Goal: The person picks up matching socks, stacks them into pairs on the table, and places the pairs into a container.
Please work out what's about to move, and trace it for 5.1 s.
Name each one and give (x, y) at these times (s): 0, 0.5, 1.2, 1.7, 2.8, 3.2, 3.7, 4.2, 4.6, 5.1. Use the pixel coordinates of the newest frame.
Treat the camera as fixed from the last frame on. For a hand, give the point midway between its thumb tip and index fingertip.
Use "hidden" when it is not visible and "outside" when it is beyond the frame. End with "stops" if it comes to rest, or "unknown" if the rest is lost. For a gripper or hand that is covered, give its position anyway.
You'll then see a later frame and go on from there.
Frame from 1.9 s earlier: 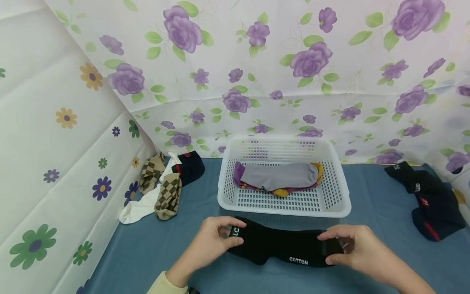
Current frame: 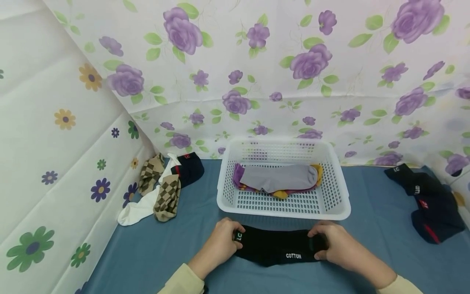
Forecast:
black COTTON sock: (412, 180) (412, 180) (412, 180) (412, 180) (412, 180) (413, 176) (400, 175) (392, 175) (347, 178) (284, 208)
left hand: (241, 236) (240, 237) (240, 236) (240, 236) (240, 231) (239, 232) (241, 232) (243, 232) (252, 224) (276, 210)
right hand: (306, 245) (307, 244) (307, 244) (334, 228) (377, 168) (371, 170) (359, 177) (354, 185) (351, 175) (293, 213)

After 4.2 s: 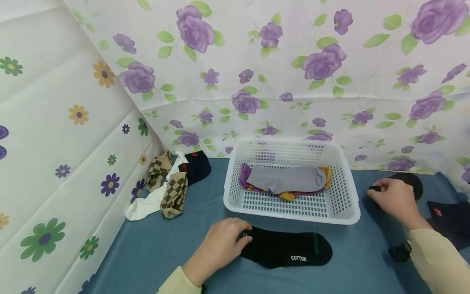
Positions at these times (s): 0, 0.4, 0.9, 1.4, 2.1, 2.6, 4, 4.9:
black COTTON sock: (408, 181) (369, 184) (302, 212) (294, 240) (285, 210) (281, 204) (293, 224) (294, 227)
left hand: (249, 232) (258, 225) (284, 212) (286, 219) (278, 203) (254, 187) (237, 202) (237, 206)
right hand: (364, 189) (362, 179) (301, 215) (275, 236) (275, 213) (290, 211) (325, 224) (336, 216)

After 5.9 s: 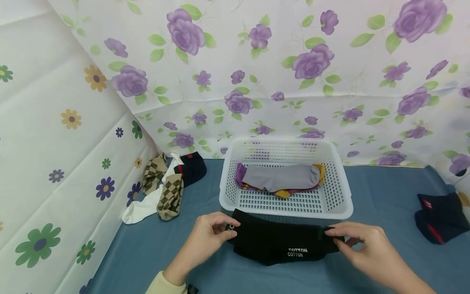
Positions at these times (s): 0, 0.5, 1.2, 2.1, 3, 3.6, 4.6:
black COTTON sock: (279, 239) (280, 243) (278, 243) (279, 244) (280, 245) (279, 245) (281, 249)
left hand: (235, 227) (240, 232) (241, 232) (242, 231) (247, 235) (242, 225) (244, 234)
right hand: (325, 236) (323, 238) (314, 239) (311, 234) (306, 243) (309, 232) (308, 239)

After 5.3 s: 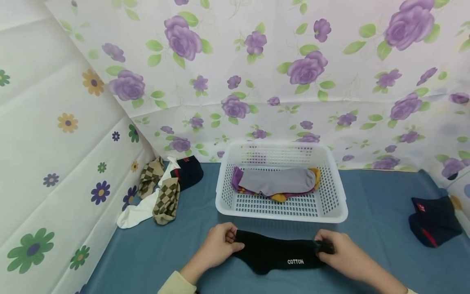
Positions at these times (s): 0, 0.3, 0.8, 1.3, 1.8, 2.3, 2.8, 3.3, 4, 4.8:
black COTTON sock: (278, 253) (276, 245) (278, 235) (274, 225) (274, 207) (275, 180) (278, 169) (277, 173) (275, 178) (275, 179)
left hand: (239, 238) (235, 230) (235, 223) (231, 210) (230, 192) (225, 170) (239, 162) (242, 166) (241, 169) (242, 175)
right hand: (310, 249) (311, 244) (315, 234) (314, 223) (316, 198) (322, 182) (313, 165) (307, 170) (302, 174) (302, 180)

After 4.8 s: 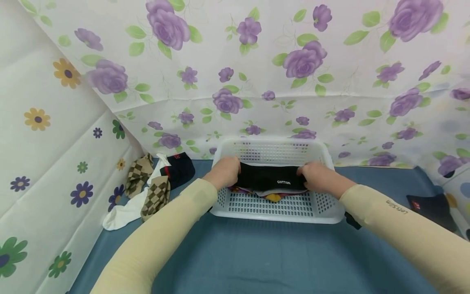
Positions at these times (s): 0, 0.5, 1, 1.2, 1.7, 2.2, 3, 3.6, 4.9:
navy sock with red accents: (433, 208) (433, 208) (433, 208) (433, 208) (433, 208) (433, 208) (433, 208) (399, 226) (271, 250)
left hand: (235, 174) (236, 162) (215, 152) (215, 171) (222, 205) (228, 231) (234, 235) (241, 239) (271, 216)
right hand: (297, 178) (293, 170) (303, 158) (307, 175) (308, 215) (324, 213) (411, 196) (387, 212) (277, 226)

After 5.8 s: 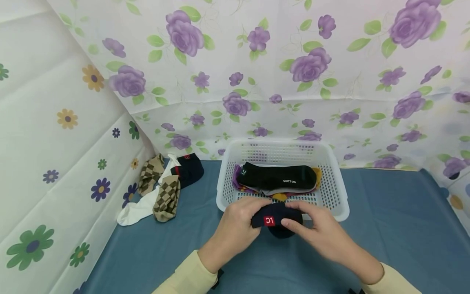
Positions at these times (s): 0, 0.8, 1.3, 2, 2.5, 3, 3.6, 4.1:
navy sock with red accents: (279, 219) (287, 230) (281, 226) (276, 226) (276, 228) (284, 235) (277, 247) (275, 245)
left hand: (269, 208) (275, 221) (257, 206) (239, 207) (233, 210) (236, 222) (235, 238) (237, 239)
right hand: (280, 211) (282, 218) (288, 218) (299, 229) (315, 226) (323, 224) (305, 237) (304, 233)

